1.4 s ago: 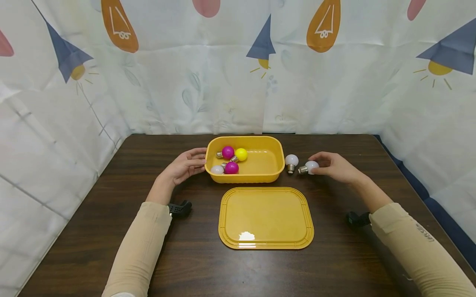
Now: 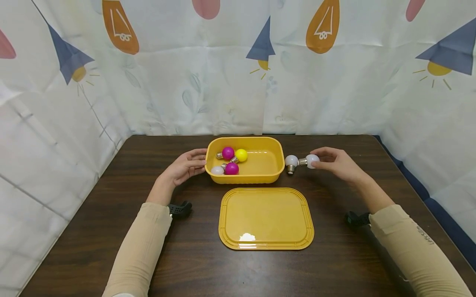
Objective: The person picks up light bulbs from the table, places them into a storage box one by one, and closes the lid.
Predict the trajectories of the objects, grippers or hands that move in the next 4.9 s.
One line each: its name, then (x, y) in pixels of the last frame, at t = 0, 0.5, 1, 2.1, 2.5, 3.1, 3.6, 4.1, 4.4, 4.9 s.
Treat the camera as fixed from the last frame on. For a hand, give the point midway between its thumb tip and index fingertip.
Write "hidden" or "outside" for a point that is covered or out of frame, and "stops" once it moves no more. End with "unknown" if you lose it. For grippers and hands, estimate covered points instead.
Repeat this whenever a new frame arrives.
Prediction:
white light bulb: (311, 162) (310, 158) (307, 155) (293, 147) (287, 147) (277, 146) (271, 146) (267, 147) (263, 147) (259, 149)
right hand: (306, 160) (305, 156) (303, 153) (288, 145) (282, 145) (272, 144) (265, 144) (260, 144) (257, 145) (252, 147)

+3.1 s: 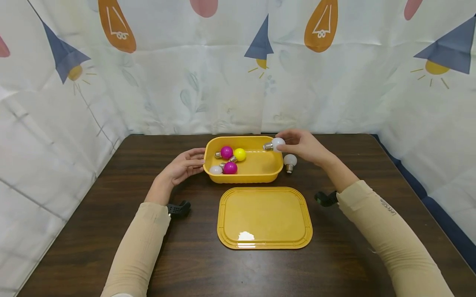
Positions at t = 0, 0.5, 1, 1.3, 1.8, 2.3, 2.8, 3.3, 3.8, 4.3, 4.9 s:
white light bulb: (276, 145) (269, 145) (265, 146) (262, 147) (258, 149) (255, 149) (252, 152) (247, 153) (243, 156) stops
right hand: (271, 143) (263, 143) (258, 143) (255, 144) (251, 147) (247, 148) (244, 150) (239, 152) (235, 156) stops

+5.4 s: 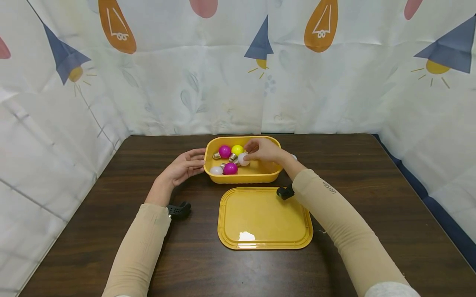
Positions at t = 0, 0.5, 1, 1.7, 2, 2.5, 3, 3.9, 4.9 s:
right hand: (237, 155) (240, 151) (244, 149) (251, 148) (255, 148) (267, 149) (276, 149) (291, 151) (292, 158)

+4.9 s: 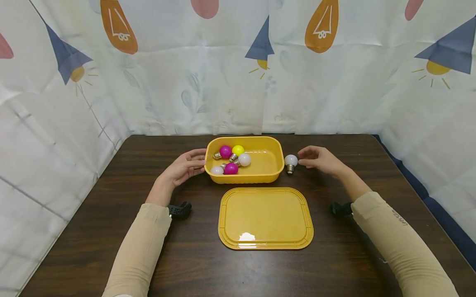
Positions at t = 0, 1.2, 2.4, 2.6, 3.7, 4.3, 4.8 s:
white light bulb: (291, 163) (290, 163) (289, 162) (289, 162) (294, 157) (297, 155) (297, 152)
right hand: (293, 158) (286, 158) (283, 158) (283, 158) (288, 155) (292, 152) (291, 149)

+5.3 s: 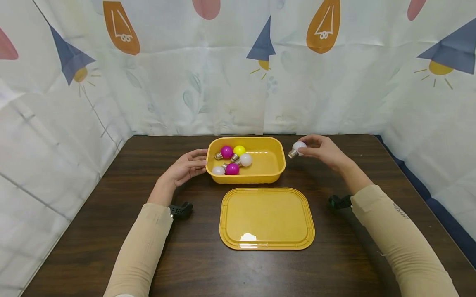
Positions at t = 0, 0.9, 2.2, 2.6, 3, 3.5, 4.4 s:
white light bulb: (298, 149) (291, 146) (274, 150) (267, 151) (259, 153) (255, 155) (254, 161)
right hand: (293, 146) (286, 143) (268, 146) (259, 148) (251, 151) (247, 152) (245, 159)

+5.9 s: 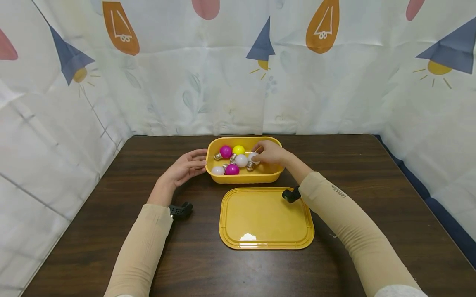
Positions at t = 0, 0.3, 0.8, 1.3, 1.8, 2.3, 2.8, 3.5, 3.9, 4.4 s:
left hand: (199, 156) (199, 156) (198, 156) (196, 158) (190, 162) (189, 170) (194, 177) (203, 189) (208, 191) (210, 199)
right hand: (245, 156) (246, 153) (250, 148) (263, 147) (279, 149) (294, 159) (296, 174) (299, 188) (299, 192) (303, 203)

